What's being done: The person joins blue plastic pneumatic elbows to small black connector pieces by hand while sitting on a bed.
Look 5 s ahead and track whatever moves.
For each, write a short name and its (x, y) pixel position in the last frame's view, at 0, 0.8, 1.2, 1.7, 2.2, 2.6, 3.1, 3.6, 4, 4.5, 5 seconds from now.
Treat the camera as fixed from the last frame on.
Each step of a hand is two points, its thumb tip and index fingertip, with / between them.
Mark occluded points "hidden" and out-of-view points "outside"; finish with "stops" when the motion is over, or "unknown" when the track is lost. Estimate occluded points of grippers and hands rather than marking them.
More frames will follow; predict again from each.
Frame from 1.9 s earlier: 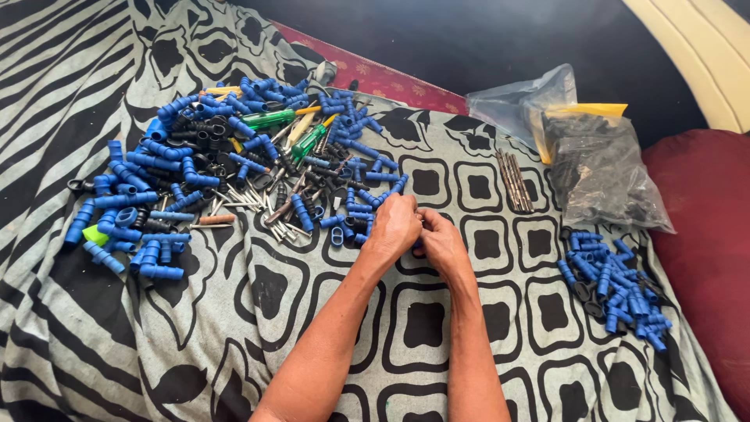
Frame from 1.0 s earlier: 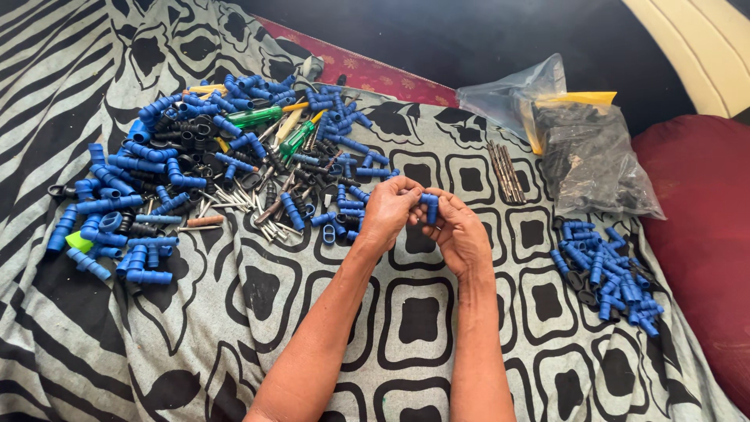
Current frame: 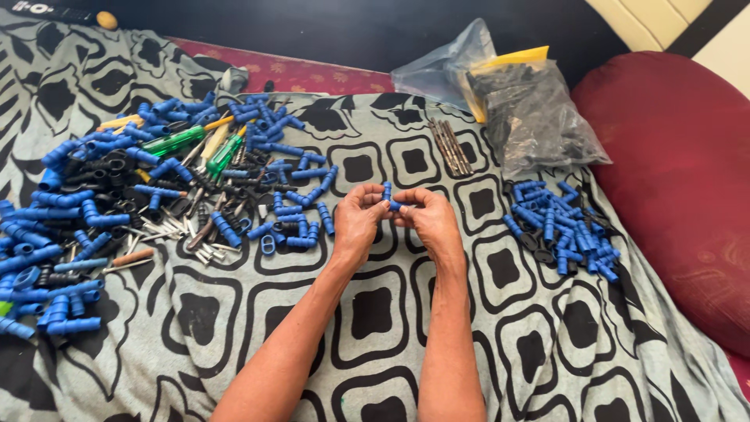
blue plastic elbow: (390, 199) (509, 205) (518, 213) hidden hidden hidden hidden hidden hidden hidden hidden
left hand: (386, 202)/(385, 190) (501, 208)/(503, 199) (506, 216)/(514, 204) (522, 230)/(520, 194) (466, 210)/(470, 188) (383, 207)/(386, 185) (329, 209)/(329, 205) (336, 205)/(332, 203) (330, 205)/(331, 196) (338, 200)/(341, 200) (342, 200)/(341, 202)
right hand: (400, 206)/(395, 197) (516, 211)/(510, 206) (524, 218)/(515, 211) (515, 211)/(513, 204) (468, 198)/(466, 193) (388, 194)/(385, 188) (327, 223)/(325, 205) (339, 212)/(331, 209) (333, 217)/(331, 210) (340, 210)/(333, 216) (340, 219)/(343, 222)

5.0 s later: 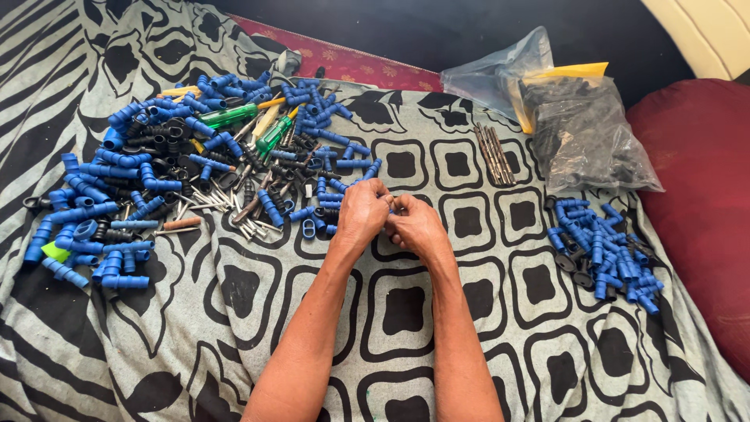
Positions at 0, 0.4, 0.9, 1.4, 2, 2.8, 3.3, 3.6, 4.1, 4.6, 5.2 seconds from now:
blue plastic elbow: hidden hidden (388, 189) (406, 192) (447, 213) (585, 246) hidden hidden hidden hidden hidden
left hand: (389, 195)/(387, 198) (398, 193)/(381, 200) (400, 191)/(384, 185) (416, 198)/(412, 184) (462, 225)/(462, 193) (597, 266)/(602, 233) (594, 271)/(591, 261) (594, 265)/(592, 253) (590, 265)/(589, 250) (501, 213)/(497, 209) (373, 210)/(375, 200)
right hand: (385, 215)/(387, 217) (388, 211)/(385, 214) (394, 208)/(389, 206) (416, 210)/(415, 196) (469, 219)/(469, 209) (605, 248)/(619, 241) (595, 236)/(608, 235) (580, 231)/(591, 228) (576, 229)/(587, 226) (486, 196)/(486, 189) (377, 202)/(367, 191)

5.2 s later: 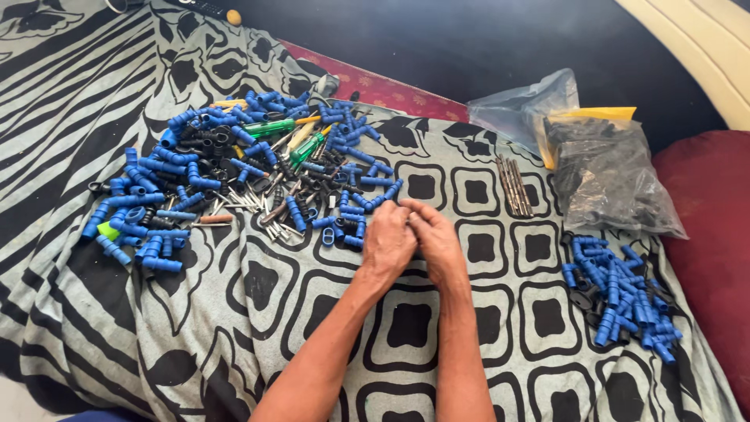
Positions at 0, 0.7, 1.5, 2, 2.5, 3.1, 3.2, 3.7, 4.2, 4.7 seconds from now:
blue plastic elbow: (354, 241) (402, 239) (460, 237) (434, 242) (434, 225) (443, 228) (443, 225) (451, 230) (443, 233) (453, 229)
left hand: (406, 222)/(408, 213) (429, 250)/(434, 235) (454, 235)/(451, 230) (449, 228)/(451, 229) (445, 230)/(437, 228) (435, 225)/(436, 220) (436, 222)/(436, 218) (435, 218)/(438, 217) (436, 220)/(433, 213) (465, 237)/(466, 220)
right hand: (410, 214)/(401, 204) (424, 239)/(424, 219) (459, 234)/(458, 227) (459, 224)/(456, 229) (449, 237)/(449, 233) (439, 230)/(446, 220) (440, 227)/(442, 216) (444, 223)/(447, 216) (455, 226)/(452, 220) (471, 237)/(471, 225)

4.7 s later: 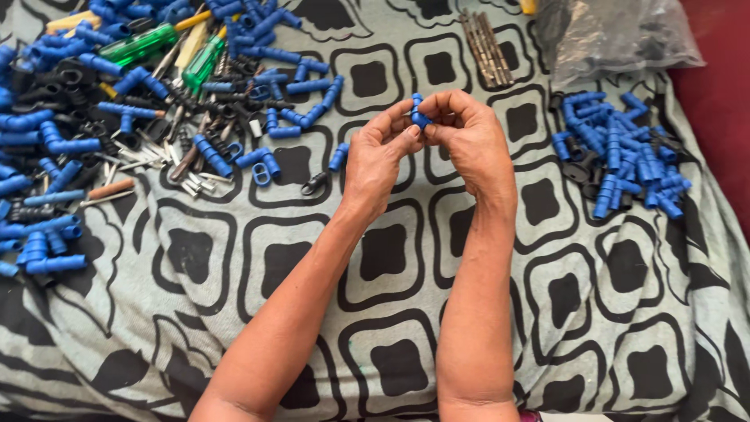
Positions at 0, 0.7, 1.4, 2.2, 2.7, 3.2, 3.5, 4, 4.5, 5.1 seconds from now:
blue plastic elbow: (340, 155) (340, 155) (340, 155) (340, 155) (359, 155) (379, 156) (379, 143) (379, 120) (381, 122) (385, 122)
left hand: (415, 128)/(415, 103) (586, 137)/(591, 127) (579, 145)/(585, 136) (380, 142)/(377, 117) (340, 142)/(349, 117) (344, 132)/(349, 119) (354, 114)/(359, 115) (342, 101)/(350, 102) (353, 111)/(357, 101) (373, 118)/(375, 103)
right hand: (424, 126)/(421, 110) (594, 129)/(591, 124) (574, 116)/(584, 106) (382, 120)/(373, 110) (348, 142)/(339, 119) (352, 144)/(340, 119) (357, 118)/(347, 114) (368, 104)/(357, 100) (371, 119)/(371, 116) (392, 123)/(387, 114)

